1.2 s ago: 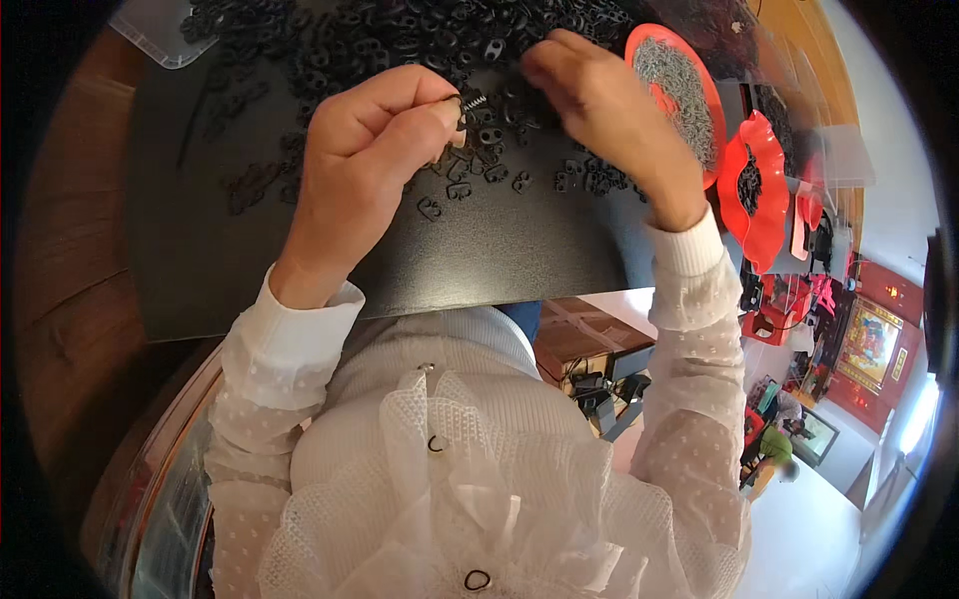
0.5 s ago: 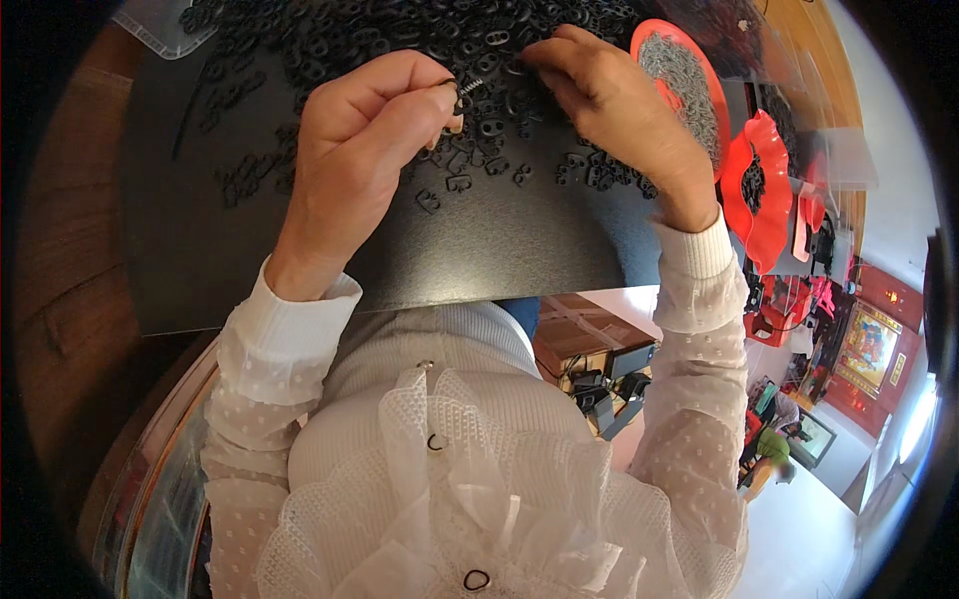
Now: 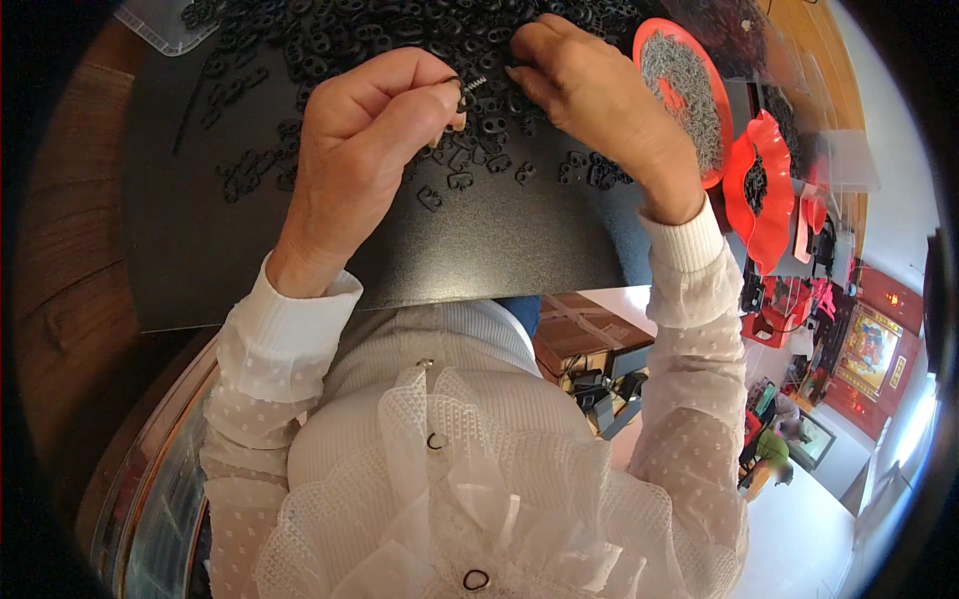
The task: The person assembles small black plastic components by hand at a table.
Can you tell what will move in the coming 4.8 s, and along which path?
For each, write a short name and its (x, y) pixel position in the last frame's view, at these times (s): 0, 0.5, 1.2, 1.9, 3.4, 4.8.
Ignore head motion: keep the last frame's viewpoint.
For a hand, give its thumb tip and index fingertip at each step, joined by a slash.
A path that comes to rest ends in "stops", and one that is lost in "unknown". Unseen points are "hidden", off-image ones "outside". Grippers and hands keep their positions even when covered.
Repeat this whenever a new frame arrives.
black plastic insert with metal spring: (463, 91) (487, 124) (476, 158) (469, 162) (473, 172) (502, 213)
black oval plastic cord-lock housing: hidden (539, 101) (510, 142) (487, 158) (486, 173) (508, 216)
left hand: (441, 94)/(456, 114) (471, 119)/(480, 142) (458, 157)/(452, 178) (459, 166)/(454, 185) (445, 148)/(466, 175) (487, 206)/(444, 226)
right hand: (518, 68)/(530, 53) (554, 74)/(546, 115) (514, 122)/(517, 145) (490, 135)/(495, 161) (465, 204)/(476, 149) (483, 232)/(534, 215)

